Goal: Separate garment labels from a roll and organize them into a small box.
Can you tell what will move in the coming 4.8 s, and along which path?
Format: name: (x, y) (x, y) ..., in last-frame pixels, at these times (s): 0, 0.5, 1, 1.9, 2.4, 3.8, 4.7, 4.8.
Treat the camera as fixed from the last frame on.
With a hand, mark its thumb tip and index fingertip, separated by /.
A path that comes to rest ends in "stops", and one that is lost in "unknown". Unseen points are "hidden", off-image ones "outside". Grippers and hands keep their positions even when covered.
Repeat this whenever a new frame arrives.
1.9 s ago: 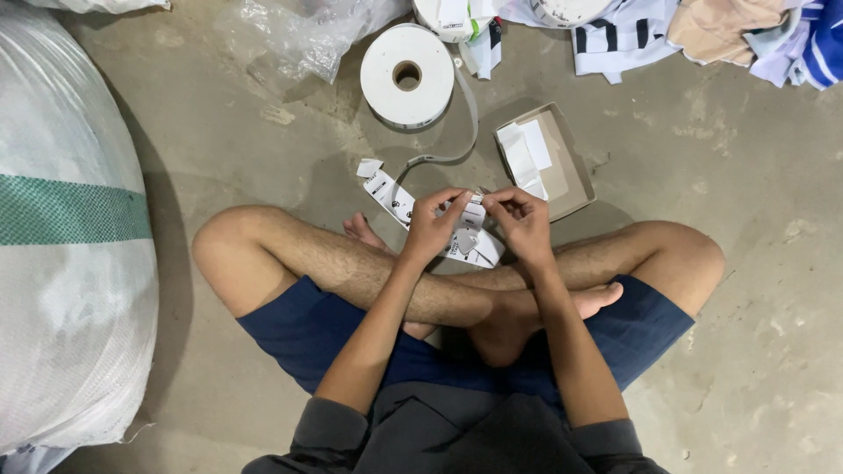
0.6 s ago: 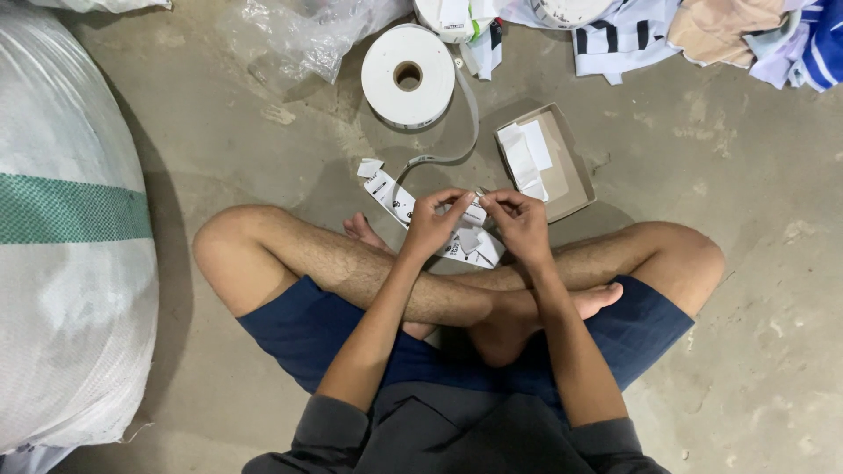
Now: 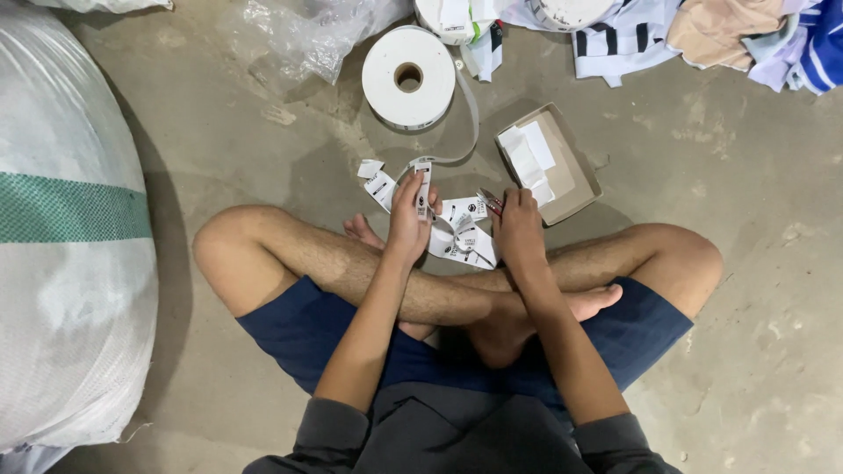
white printed label strip: (424, 195) (433, 191) (439, 191) (443, 192) (446, 192) (458, 199) stops
red thread snips: (493, 204) (495, 195) (480, 195) (476, 195) (480, 195) (482, 195) (492, 201) (493, 196)
left hand: (420, 171)/(427, 177) (433, 175)/(433, 187) (440, 175)/(444, 184) (445, 180)/(449, 185) (450, 186)/(454, 189) (461, 186)/(468, 190) (462, 188)/(462, 183) (466, 192)/(465, 187)
right hand: (496, 217)/(508, 195) (503, 206)/(510, 205) (477, 206)/(481, 182) (479, 205)/(478, 183) (479, 204)/(479, 187) (479, 204)/(480, 189) (491, 210)/(500, 206) (487, 204)/(500, 197)

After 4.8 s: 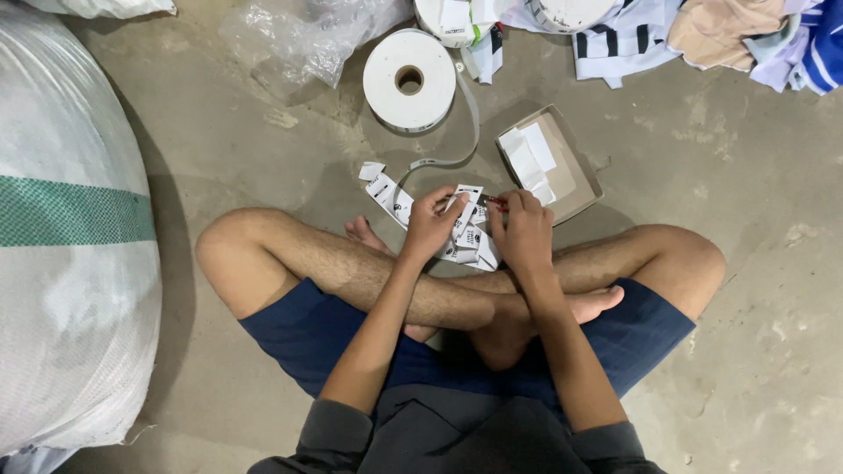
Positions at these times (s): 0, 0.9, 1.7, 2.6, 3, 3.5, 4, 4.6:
white printed label strip: (465, 205) (488, 205) (463, 186) (464, 191) (466, 190) (464, 193) (474, 207) (458, 210)
left hand: (468, 195)/(466, 190) (479, 209)/(477, 208) (456, 203)/(460, 194) (463, 206)/(471, 196) (464, 208)/(471, 197) (461, 195)/(468, 196) (475, 218)/(474, 190) (450, 191)/(446, 168)
right hand: (489, 208)/(502, 200) (537, 183)/(533, 180) (569, 152)/(562, 155) (534, 179)/(528, 172) (528, 171)/(537, 163) (535, 162)/(548, 157) (491, 200)/(491, 203) (472, 229)/(464, 232)

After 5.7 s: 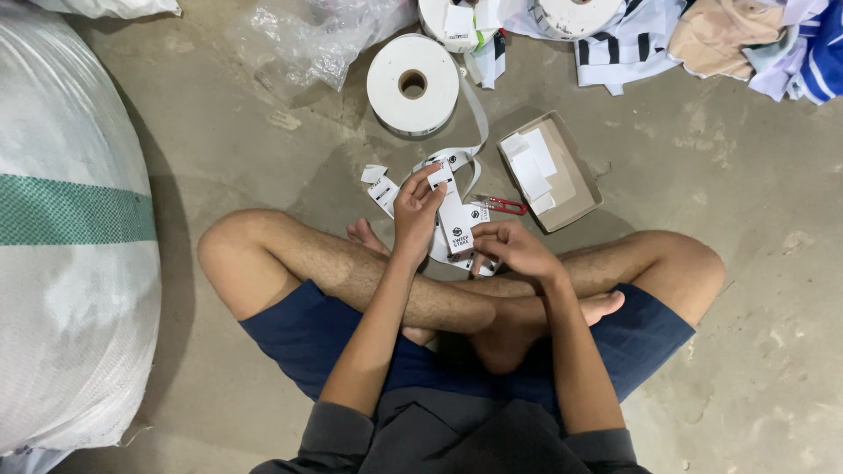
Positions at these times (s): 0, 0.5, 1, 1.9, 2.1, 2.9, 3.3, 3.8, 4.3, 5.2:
white printed label strip: (452, 212) (470, 211) (479, 212) stops
left hand: (445, 185)/(436, 166) (474, 207)/(472, 179) (477, 226)/(483, 194) (470, 206)/(479, 196) (471, 207)/(477, 189) (473, 205)/(478, 194) (479, 216)/(476, 188) (480, 212)/(477, 192) (475, 208)/(478, 198) (471, 203)/(474, 199)
right hand: (474, 245)/(456, 242) (477, 220)/(468, 219) (484, 209)/(484, 207) (518, 193)/(482, 203) (489, 210)/(487, 198) (486, 207)/(485, 194) (487, 205)/(486, 199) (481, 210)/(484, 200) stops

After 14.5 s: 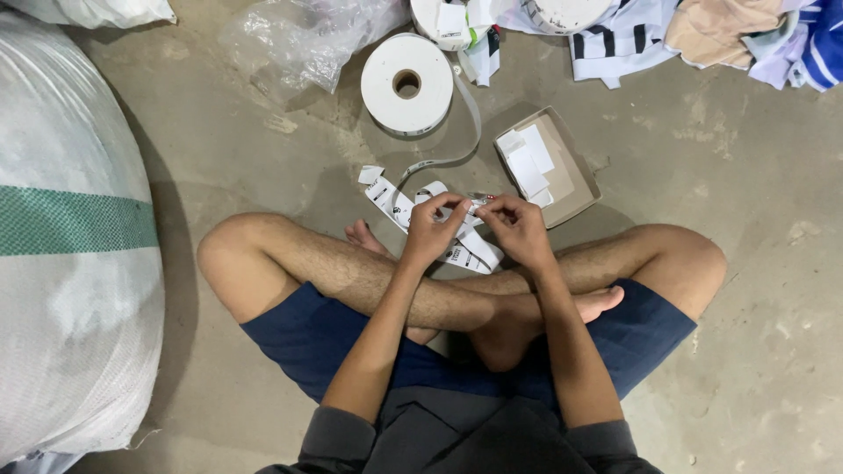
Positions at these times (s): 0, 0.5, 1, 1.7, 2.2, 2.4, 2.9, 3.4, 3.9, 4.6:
white printed label strip: (469, 217) (439, 207) (436, 205) (439, 204) (439, 205) (439, 206) (443, 206) (448, 207) stops
left hand: (470, 201)/(474, 202) (397, 174)/(404, 185) (431, 181)/(438, 181) (438, 182)/(441, 185) (436, 182)/(442, 189) (436, 183)/(442, 189) (447, 188)/(449, 194) (457, 194)/(455, 195) stops
right hand: (476, 212)/(478, 211) (568, 178)/(562, 179) (500, 217)/(505, 203) (495, 195)/(488, 181) (475, 206)/(474, 188) stops

